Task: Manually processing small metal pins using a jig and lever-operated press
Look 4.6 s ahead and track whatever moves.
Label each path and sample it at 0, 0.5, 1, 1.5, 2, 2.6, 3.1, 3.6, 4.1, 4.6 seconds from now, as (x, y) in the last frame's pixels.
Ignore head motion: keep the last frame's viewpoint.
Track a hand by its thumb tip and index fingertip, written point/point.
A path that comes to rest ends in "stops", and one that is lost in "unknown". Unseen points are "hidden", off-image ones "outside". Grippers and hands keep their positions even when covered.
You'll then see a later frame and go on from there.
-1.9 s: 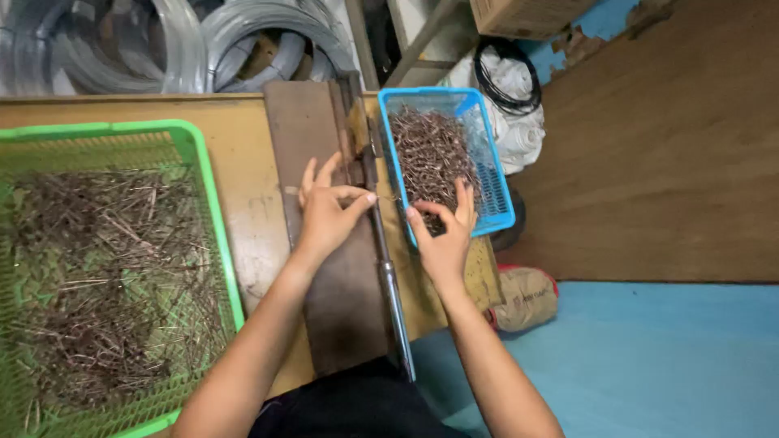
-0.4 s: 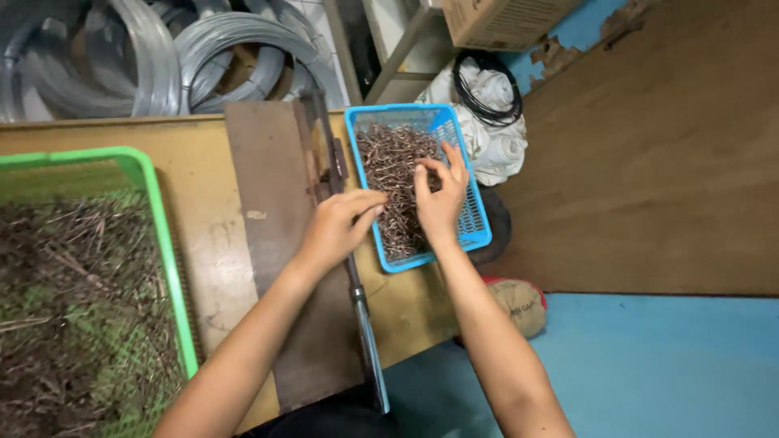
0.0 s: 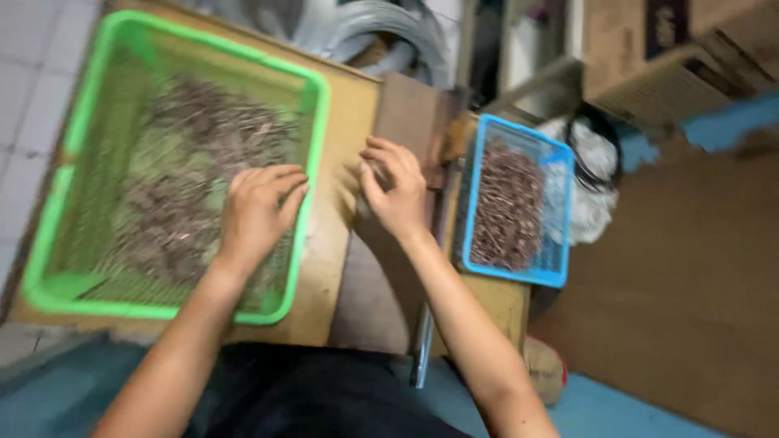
long metal press lever: (431, 292) (431, 292) (431, 292) (431, 292) (431, 292) (444, 247) (473, 244) (470, 246) (457, 247) (446, 245)
small copper-colored pin: hidden hidden (244, 202) (396, 192) (436, 175) (426, 148) (442, 153) (451, 158) stops
left hand: (306, 191)/(307, 179) (191, 242)/(182, 218) (240, 220)/(229, 202) (383, 193)/(385, 188) (421, 174)/(423, 166) (412, 144)/(411, 140) (432, 150)/(432, 145) (440, 155)/(443, 152) (445, 157)/(447, 152) (446, 158)/(448, 154)
right hand: (359, 166)/(361, 155) (228, 229)/(217, 205) (255, 193)/(253, 178) (410, 190)/(415, 181) (459, 221)/(468, 219) (438, 260)/(444, 267) (470, 250)/(476, 256) (464, 253)/(469, 259) (450, 257)/(455, 263) (439, 258)/(444, 264)

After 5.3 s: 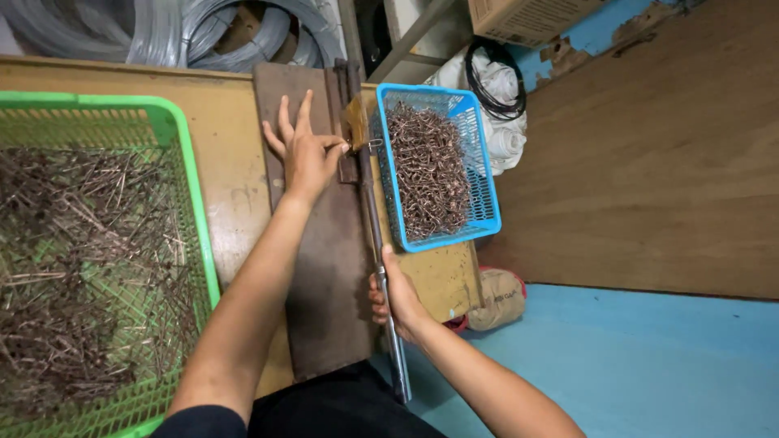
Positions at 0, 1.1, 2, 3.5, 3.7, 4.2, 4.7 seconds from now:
long metal press lever: (376, 247) (372, 236) (368, 233) (400, 238) (385, 245) (368, 242) (372, 274)
small copper-colored pin: (358, 146) (354, 146) (348, 145) (347, 164) (340, 163) (335, 166) (442, 213)
left hand: (347, 150)/(345, 145) (345, 147)/(346, 150) (344, 148)/(344, 144) (338, 171)/(335, 166) (327, 169)/(324, 167) (322, 171)/(318, 169) (435, 214)/(434, 209)
right hand: (389, 243)/(373, 285) (382, 245)/(374, 288) (375, 246)/(364, 291) (400, 249)/(403, 258) (387, 261)/(392, 263) (374, 255)/(380, 252) (449, 214)/(456, 210)

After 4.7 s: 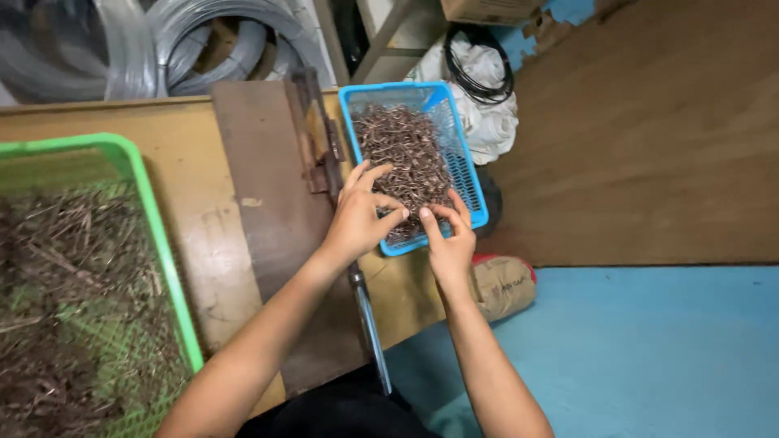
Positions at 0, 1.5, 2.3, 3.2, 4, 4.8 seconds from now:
left hand: (405, 215)/(405, 209) (178, 265)/(182, 254) (90, 337)/(72, 327) (68, 339)/(58, 327) (113, 332)/(102, 320) (100, 346)/(83, 311)
right hand: (423, 213)/(429, 208) (221, 248)/(218, 243) (113, 316)/(107, 301) (91, 313)/(84, 302) (117, 303)/(111, 300) (118, 330)/(106, 331)

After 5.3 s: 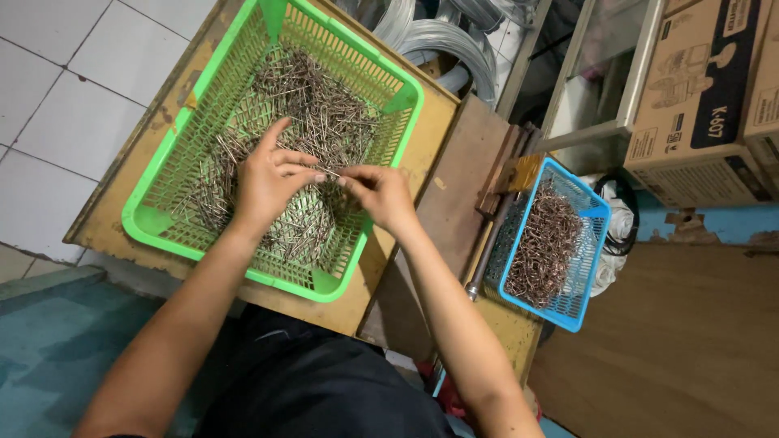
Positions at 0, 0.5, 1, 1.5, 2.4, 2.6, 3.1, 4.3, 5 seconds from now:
small copper-colored pin: (331, 174) (330, 185) (335, 180) (334, 169) (329, 171) (328, 171) (315, 177) (440, 191) (491, 212)
left hand: (318, 179)/(285, 118) (328, 190)/(319, 148) (323, 188)/(312, 142) (320, 175)/(321, 163) (324, 173)/(326, 164) (327, 180)/(322, 159) (313, 164)/(313, 161) (426, 191)/(433, 176) (486, 211)/(488, 207)
right hand: (340, 184)/(337, 172) (333, 181)/(333, 180) (339, 185)/(340, 177) (338, 176)/(338, 168) (335, 179)/(333, 169) (329, 182)/(325, 172) (333, 198)/(318, 183) (459, 193)/(460, 185) (503, 214)/(493, 214)

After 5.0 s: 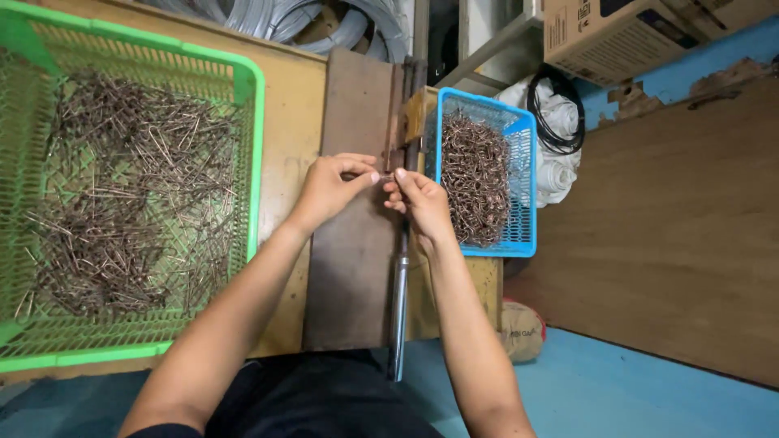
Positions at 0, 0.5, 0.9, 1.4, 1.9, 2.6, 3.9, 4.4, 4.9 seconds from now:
long metal press lever: (403, 249) (405, 234) (407, 231) (440, 228) (430, 232) (417, 231) (410, 228) stops
small copper-colored pin: (386, 176) (379, 134) (383, 133) (386, 131) (397, 137) (405, 142) stops
left hand: (377, 178)/(377, 173) (361, 132)/(359, 128) (366, 133)/(365, 129) (367, 131)/(367, 126) (382, 137)/(384, 133) (398, 142)/(401, 139) stops
right hand: (400, 173)/(394, 176) (389, 242)/(410, 247) (399, 251)/(414, 257) (435, 240)/(450, 246) (424, 246)/(435, 250) (409, 245)/(419, 253) (413, 232)/(396, 274) stops

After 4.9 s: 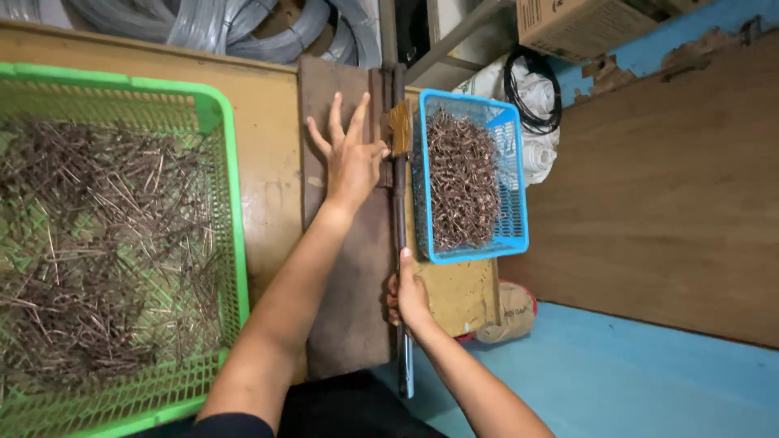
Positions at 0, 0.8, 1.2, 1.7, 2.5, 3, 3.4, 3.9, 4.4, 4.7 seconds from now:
long metal press lever: (400, 240) (401, 245) (402, 249) (428, 260) (429, 258) (400, 252) (401, 267) stops
small copper-colored pin: (392, 152) (393, 157) (394, 156) (391, 160) (385, 165) (371, 174) (430, 209) (494, 211) (488, 184) hidden
left hand: (386, 155)/(389, 152) (386, 158)/(387, 153) (384, 158)/(383, 153) (382, 162)/(384, 159) (374, 171)/(373, 166) (357, 177)/(350, 173) (416, 207)/(412, 198) (486, 209)/(486, 209) (483, 181)/(484, 168) (467, 187)/(471, 187)
right hand: (406, 252)/(390, 293) (399, 265)/(407, 271) (398, 273)/(415, 278) (426, 271)/(441, 273) (426, 270)/(437, 274) (396, 274)/(411, 278) (446, 228)/(454, 225) (500, 217)/(507, 214) (493, 184)/(493, 190) (509, 200)/(508, 201)

